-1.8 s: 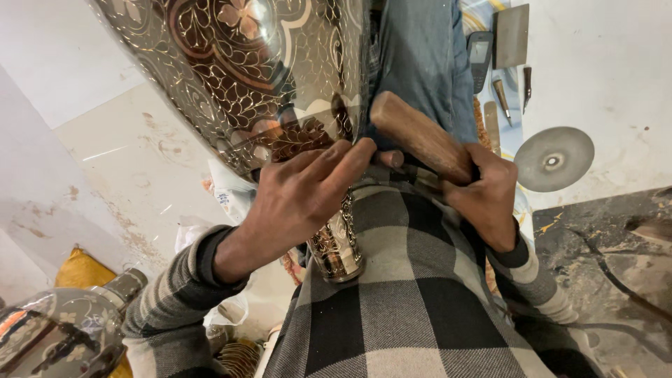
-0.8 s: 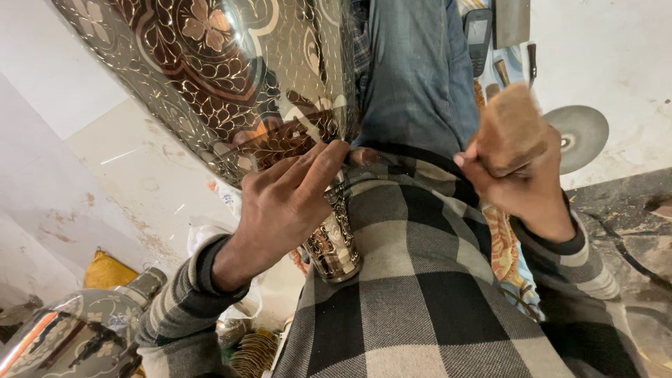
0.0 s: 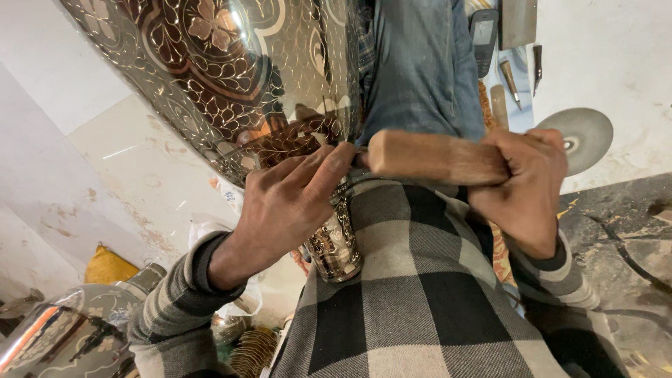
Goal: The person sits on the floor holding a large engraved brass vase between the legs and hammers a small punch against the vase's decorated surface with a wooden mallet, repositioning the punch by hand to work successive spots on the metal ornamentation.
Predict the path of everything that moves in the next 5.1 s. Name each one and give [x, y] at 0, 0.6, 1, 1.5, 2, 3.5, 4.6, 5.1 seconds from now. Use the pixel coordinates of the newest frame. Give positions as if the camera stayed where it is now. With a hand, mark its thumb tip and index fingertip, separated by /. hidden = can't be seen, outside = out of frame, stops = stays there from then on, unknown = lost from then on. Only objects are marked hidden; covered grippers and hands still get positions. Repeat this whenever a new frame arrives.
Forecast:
wooden mallet: [441, 159] [448, 161] [483, 161] [436, 149] [532, 130] [439, 141] [478, 167] [456, 171]
small metal punch: [360, 160] [371, 163] [376, 162] [373, 151] [367, 144] [331, 141] [342, 172] [348, 171]
left hand: [316, 174]/[345, 143] [317, 174]/[349, 143] [319, 173]/[352, 140] [320, 163]/[348, 137] [311, 177]/[345, 131] [292, 178]/[314, 131] [309, 185]/[325, 155] [309, 173]/[330, 152]
right hand: [472, 178]/[481, 159] [463, 182]/[472, 157] [452, 179]/[468, 166] [447, 173]/[457, 161] [469, 173]/[473, 161] [473, 172]/[481, 153] [474, 177]/[483, 153] [463, 177]/[479, 166]

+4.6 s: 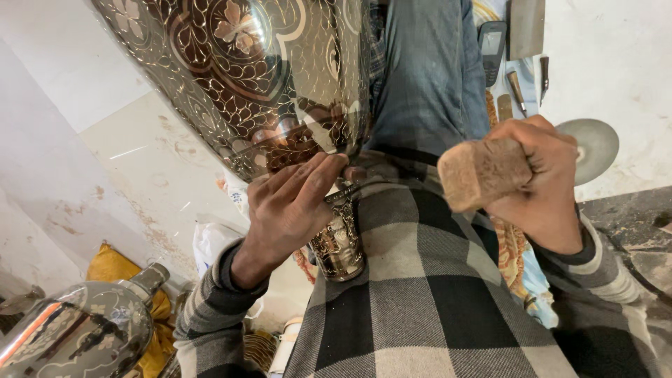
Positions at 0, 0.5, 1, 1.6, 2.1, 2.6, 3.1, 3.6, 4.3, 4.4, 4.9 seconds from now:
wooden mallet: [485, 172] [464, 176] [443, 170] [446, 171] [441, 163] [448, 152] [448, 140] [509, 135] [463, 163] [434, 148] [508, 161]
small metal punch: [351, 173] [357, 173] [358, 172] [369, 174] [375, 169] [367, 156] [346, 154] [329, 179] [348, 164] [339, 167] [353, 164]
left hand: [317, 186]/[334, 156] [318, 174]/[340, 153] [318, 180]/[343, 156] [329, 177]/[350, 155] [325, 171]/[355, 153] [315, 177]/[349, 144] [307, 174]/[330, 140] [305, 174]/[316, 157] [313, 169]/[331, 146] [316, 166]/[317, 154] [311, 174]/[336, 149]
right hand: [481, 182]/[490, 158] [470, 182]/[486, 171] [476, 178]/[487, 170] [469, 195]/[474, 174] [457, 180]/[472, 179] [477, 178]/[478, 156] [487, 176]/[495, 154] [459, 170]/[474, 154] [471, 179]/[485, 146] [477, 176]/[489, 143] [491, 186]/[498, 154]

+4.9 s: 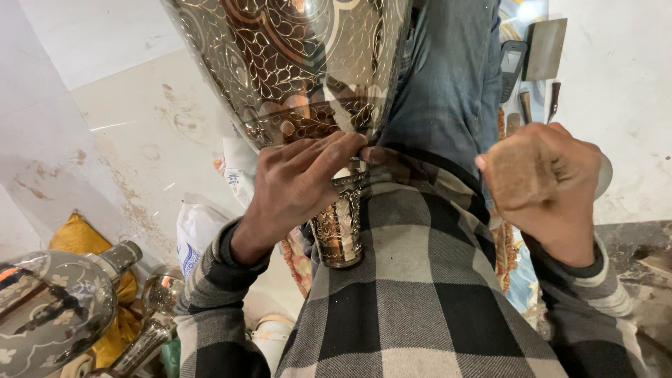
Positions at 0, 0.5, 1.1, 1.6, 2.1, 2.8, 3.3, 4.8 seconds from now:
wooden mallet: [520, 171] [477, 166] [555, 180] [477, 167] [554, 152] [469, 133] [475, 143] [487, 152]
small metal punch: [369, 154] [380, 155] [389, 157] [399, 160] [394, 144] [357, 159] [365, 153] [389, 154]
left hand: [323, 160]/[355, 135] [330, 151]/[363, 137] [333, 164]/[369, 136] [340, 154]/[378, 136] [329, 155]/[376, 123] [334, 151]/[349, 137] [330, 155]/[351, 138] [340, 151]/[370, 132]
right hand: [500, 194]/[510, 163] [483, 192]/[497, 175] [489, 173]/[500, 171] [486, 191]/[493, 177] [490, 173]/[519, 166] [475, 163]/[488, 152] [475, 165]/[489, 139] [487, 172]/[506, 154]

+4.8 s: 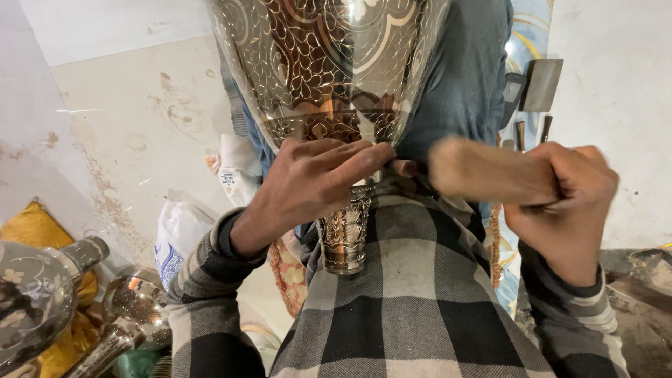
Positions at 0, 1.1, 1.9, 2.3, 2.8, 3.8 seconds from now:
wooden mallet: [494, 173] [481, 167] [504, 175] [477, 131] [536, 78] [439, 117]
small metal punch: [400, 167] [415, 171] [371, 119] [362, 128] [399, 137] hidden
left hand: [350, 160]/[386, 144] [363, 155]/[398, 153] [333, 140]/[367, 120] [337, 145]/[348, 116] [348, 144]/[380, 124] [358, 140]/[390, 126]
right hand: [493, 192]/[511, 176] [491, 189]/[500, 186] [483, 189]/[495, 185] [433, 184]/[445, 180] [483, 153]/[507, 147] [505, 156]/[510, 123]

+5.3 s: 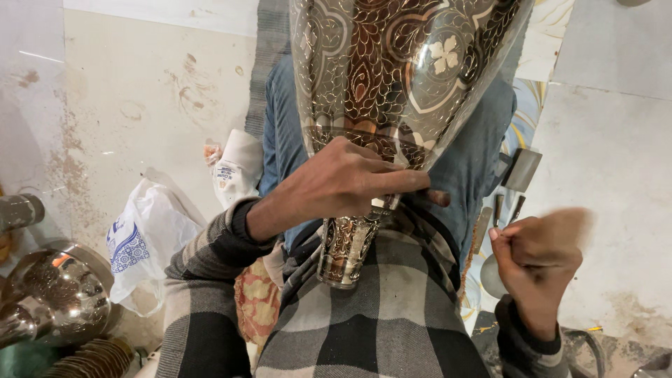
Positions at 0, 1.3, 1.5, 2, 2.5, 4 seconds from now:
wooden mallet: [548, 237] [502, 201] [478, 186] [502, 177] [499, 192] [543, 236]
small metal punch: [432, 195] [418, 172] [402, 186] [411, 179] [410, 179] [423, 194]
left hand: [373, 178]/[422, 175] [363, 172]/[412, 160] [358, 177]/[397, 170] [374, 167]/[402, 161] [372, 167]/[411, 161] [371, 173]/[418, 175]
right hand: [497, 235]/[507, 235] [498, 224]/[515, 220] [473, 221]/[494, 210] [530, 209]/[541, 188] [536, 216]/[554, 194] [492, 226]/[507, 234]

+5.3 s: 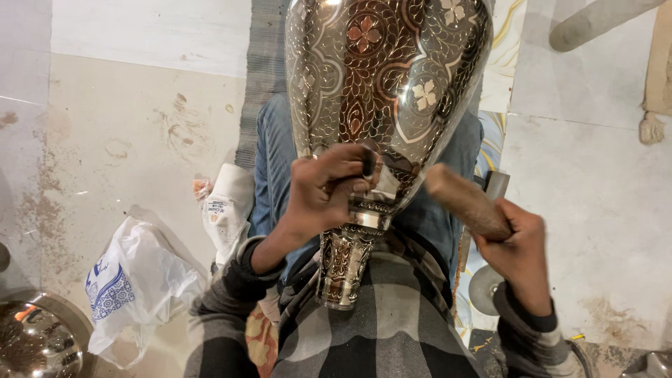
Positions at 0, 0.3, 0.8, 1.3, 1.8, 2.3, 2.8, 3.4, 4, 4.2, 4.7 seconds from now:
wooden mallet: [469, 203] [456, 184] [465, 152] [415, 173] [413, 174] [444, 177] [425, 189] [440, 196] [453, 194] [543, 187] [562, 158]
small metal punch: [371, 163] [360, 177] [379, 188] [386, 189] [393, 190] [399, 191] hidden hidden hidden [415, 189] [417, 190]
left hand: [364, 171]/[372, 153] [353, 184]/[358, 161] [356, 188]/[374, 179] [346, 191]/[369, 183] [359, 187]/[378, 178] [360, 193]/[382, 180] [367, 191]/[375, 191] [375, 197]/[398, 186] [368, 187]/[415, 188] [382, 186]/[410, 175] [365, 191]/[404, 173]
right hand: [468, 226]/[478, 216] [433, 233]/[450, 215] [438, 210]/[455, 181] [459, 212]/[461, 183] [462, 205]/[464, 178] [473, 211]/[476, 184] [469, 211]/[477, 191] [472, 221]/[484, 202] [480, 227]/[490, 209] [471, 210]/[485, 230] [470, 203]/[480, 200]

